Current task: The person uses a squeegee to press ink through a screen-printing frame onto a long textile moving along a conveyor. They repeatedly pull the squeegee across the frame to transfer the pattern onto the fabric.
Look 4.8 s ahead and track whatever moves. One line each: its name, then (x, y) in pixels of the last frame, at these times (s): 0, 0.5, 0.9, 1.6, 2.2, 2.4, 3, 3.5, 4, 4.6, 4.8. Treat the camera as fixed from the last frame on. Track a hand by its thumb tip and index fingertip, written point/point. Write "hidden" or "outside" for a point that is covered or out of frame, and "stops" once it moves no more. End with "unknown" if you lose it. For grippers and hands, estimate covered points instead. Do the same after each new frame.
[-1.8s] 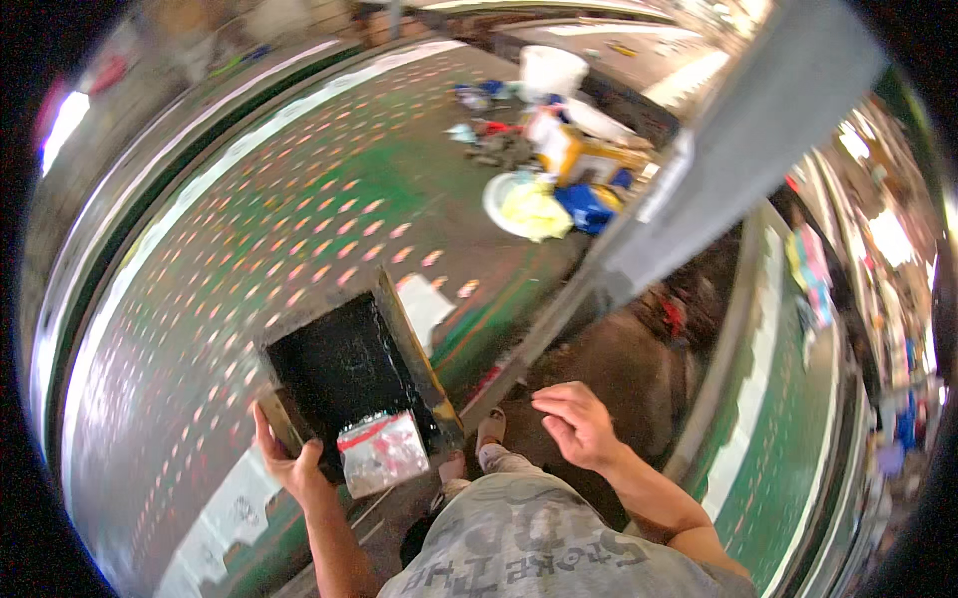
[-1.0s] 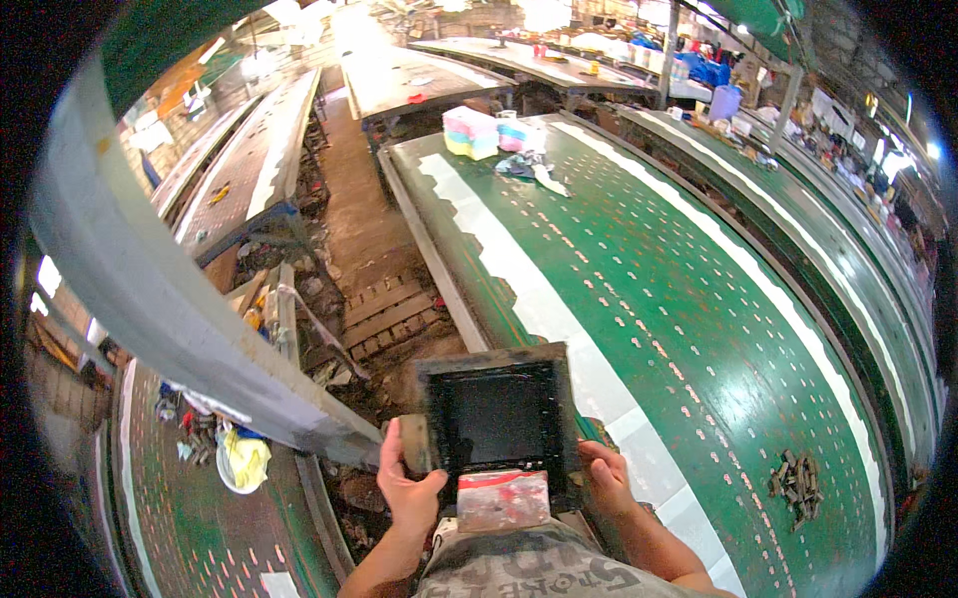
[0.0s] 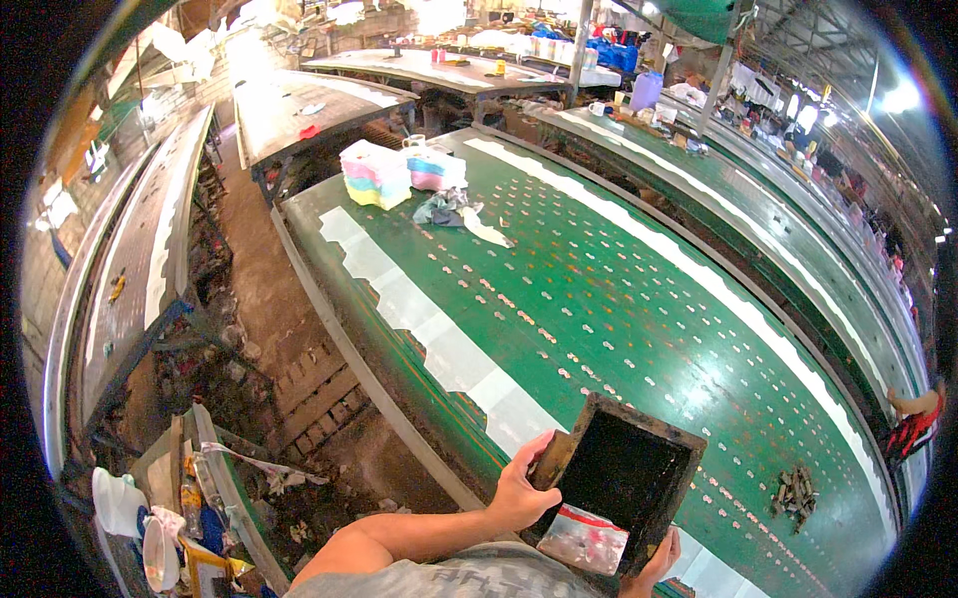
wooden screen-printing frame with black ink: (617, 484) (581, 452) (420, 344) (304, 275) (328, 234) (338, 234) stops
silver squeegee with red stripe: (584, 540) (547, 507) (401, 395) (298, 307) (309, 256) (317, 252) (315, 251) (315, 244) (327, 243) (330, 232) (315, 241)
left hand: (558, 490)/(550, 432) (518, 451)/(513, 391) (361, 344)/(354, 299) (273, 284)/(260, 262) (302, 234)/(303, 213) (317, 230)/(324, 208) (323, 237)/(335, 216) (325, 240)/(337, 218) (328, 235)/(338, 221) stops
right hand: (667, 531)/(660, 528) (623, 503)/(615, 499) (489, 387)/(478, 393) (350, 286)/(346, 297) (354, 256)/(354, 257) (348, 264)/(360, 268) (328, 271)/(343, 277) (309, 251)/(315, 243) (326, 245)/(328, 243) (325, 238)/(330, 231) (310, 245)/(316, 240)

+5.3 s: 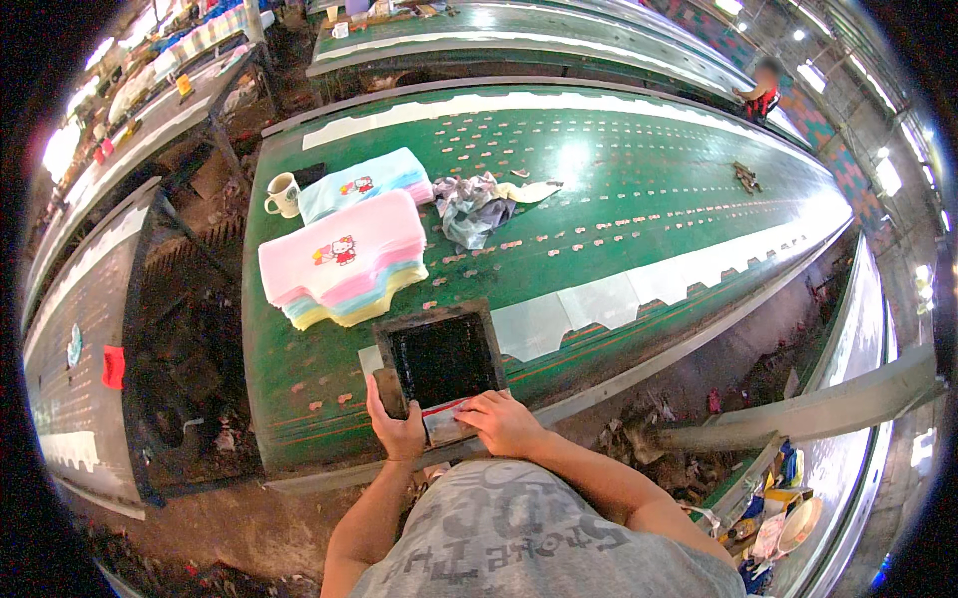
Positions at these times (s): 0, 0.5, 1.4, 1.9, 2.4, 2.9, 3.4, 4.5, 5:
wooden screen-printing frame with black ink: (442, 372) (532, 344) (534, 343) (533, 345) (536, 343) (542, 339) (613, 314) stops
silver squeegee with red stripe: (454, 420) (547, 384) (549, 375) (525, 311) (546, 363) (561, 378) (629, 348) (606, 285) (611, 303)
left hand: (411, 402)/(369, 374) (501, 370)/(460, 344) (511, 368)/(467, 343) (499, 365)/(467, 344) (502, 366)/(468, 346) (511, 369)/(473, 343) (585, 337)/(551, 313) stops
right hand: (479, 429)/(459, 415) (574, 389)/(559, 382) (563, 379)/(547, 374) (544, 316)/(522, 308) (563, 371)/(542, 360) (586, 383)/(576, 371) (650, 349)/(642, 342) (620, 286)/(606, 282) (625, 306)/(608, 299)

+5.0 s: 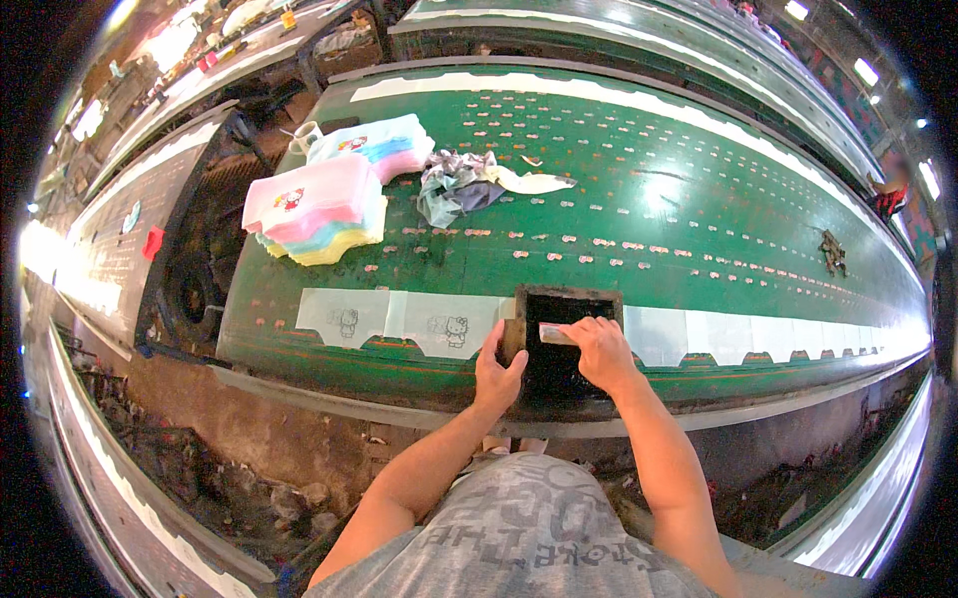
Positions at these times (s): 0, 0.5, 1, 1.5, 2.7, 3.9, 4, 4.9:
wooden screen-printing frame with black ink: (567, 348) (569, 348) (611, 347) (661, 350) (652, 354) (715, 350) stops
silver squeegee with red stripe: (567, 335) (564, 394) (609, 393) (662, 392) (660, 340) (717, 390) (726, 390) (731, 339)
left hand: (523, 354)/(501, 321) (526, 361)/(496, 320) (560, 370)/(539, 323) (617, 372)/(595, 329) (613, 361)/(595, 331) (678, 376)/(664, 336) (687, 376)/(673, 337) (693, 368)/(673, 337)
right hand: (585, 346)/(564, 329) (576, 407)/(563, 392) (632, 410)/(627, 396) (682, 406)/(680, 396) (674, 350)/(657, 336) (728, 402)/(726, 387) (736, 401)/(734, 387) (739, 345)/(731, 338)

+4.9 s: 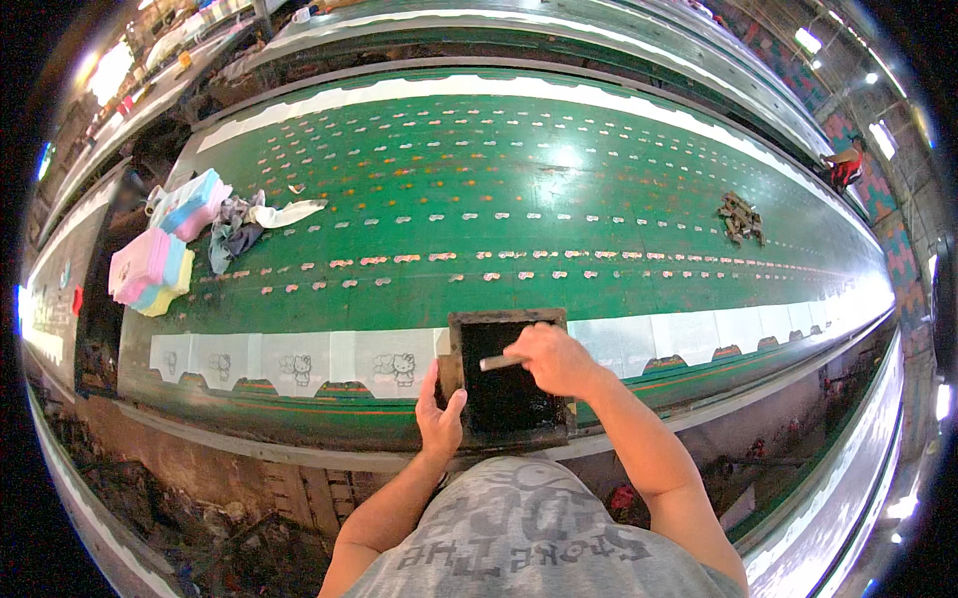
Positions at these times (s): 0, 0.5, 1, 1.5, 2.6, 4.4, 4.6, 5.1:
wooden screen-printing frame with black ink: (510, 377) (509, 379) (510, 374) (598, 364) (614, 367) (695, 355) stops
silver squeegee with red stripe: (510, 359) (508, 380) (510, 426) (606, 409) (620, 323) (701, 393) (706, 391) (701, 363)
left hand: (464, 396)/(435, 360) (463, 393)/(437, 358) (462, 402)/(431, 357) (550, 395)/(521, 352) (574, 381)/(550, 349) (658, 381)/(640, 344) (662, 377)/(642, 339) (666, 372)/(645, 337)
right hand: (525, 365)/(510, 358) (531, 393)/(506, 379) (530, 443)/(518, 424) (627, 420)/(621, 407) (634, 332)/(619, 322) (712, 404)/(709, 393) (715, 402)/(711, 391) (712, 364)/(702, 359)

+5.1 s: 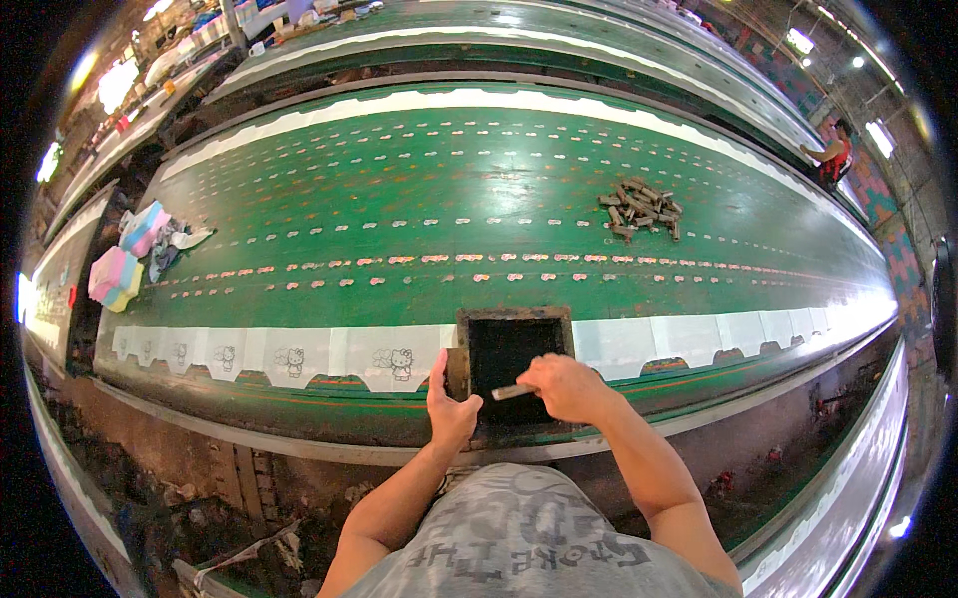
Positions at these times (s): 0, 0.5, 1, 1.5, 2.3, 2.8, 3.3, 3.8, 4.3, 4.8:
wooden screen-printing frame with black ink: (515, 374) (516, 376) (515, 374) (517, 375) (617, 367) (615, 366) (613, 368) (615, 366) (623, 367) (683, 359)
silver squeegee with red stripe: (521, 389) (516, 346) (513, 418) (520, 424) (623, 411) (628, 397) (617, 333) (623, 404) (630, 411) (687, 396)
left hand: (473, 394)/(444, 350) (471, 387)/(448, 352) (473, 391)/(445, 354) (470, 400)/(442, 351) (573, 390)/(547, 346) (575, 377)/(550, 346) (575, 378)/(552, 347) (575, 379)/(552, 347) (582, 388)/(560, 342) (650, 378)/(631, 339)
right hand: (539, 391)/(524, 383) (536, 356)/(512, 342) (528, 435)/(511, 415) (567, 421)/(572, 403) (650, 422)/(653, 404) (641, 401)/(626, 393) (630, 340)/(615, 331) (634, 415)/(622, 402) (662, 405)/(666, 387) (712, 397)/(716, 382)

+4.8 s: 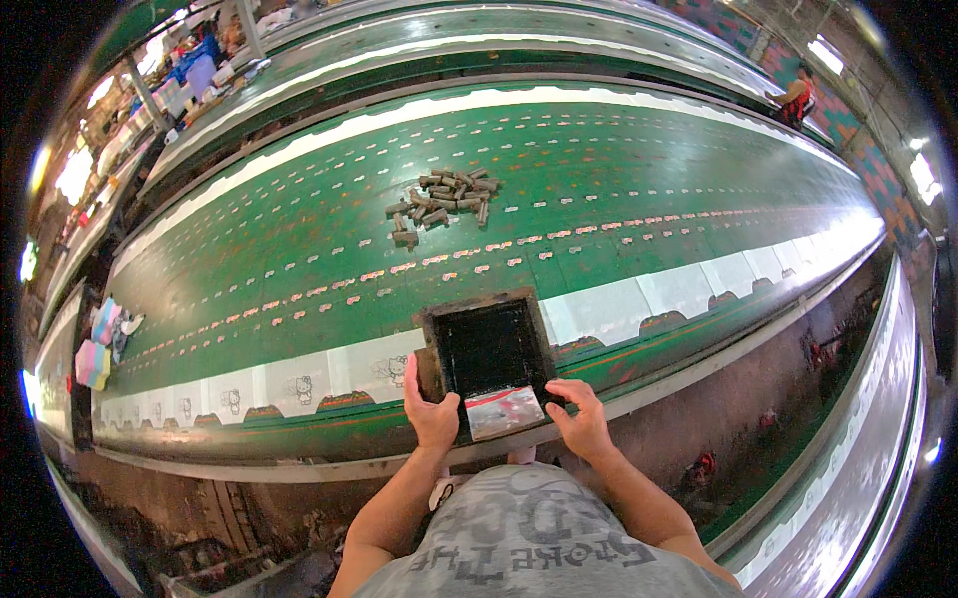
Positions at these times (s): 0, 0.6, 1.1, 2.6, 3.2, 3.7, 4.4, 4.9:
wooden screen-printing frame with black ink: (488, 366) (512, 361) (515, 360) (512, 360) (519, 354) (602, 333) (612, 331) (612, 333)
silver squeegee with red stripe: (503, 411) (523, 405) (511, 349) (523, 403) (534, 403) (616, 375) (627, 367) (616, 324)
left hand: (447, 394)/(411, 354) (472, 388)/(435, 349) (468, 378)/(438, 351) (474, 378)/(441, 348) (478, 387)/(442, 344) (562, 365)/(528, 326) (579, 361)/(543, 322) (574, 351)/(543, 326)
right hand: (547, 408)/(548, 389) (536, 425)/(520, 406) (525, 349)/(511, 345) (536, 425)/(532, 400) (576, 390)/(576, 371) (651, 366)/(650, 349) (642, 384)/(627, 368) (632, 322)/(615, 320)

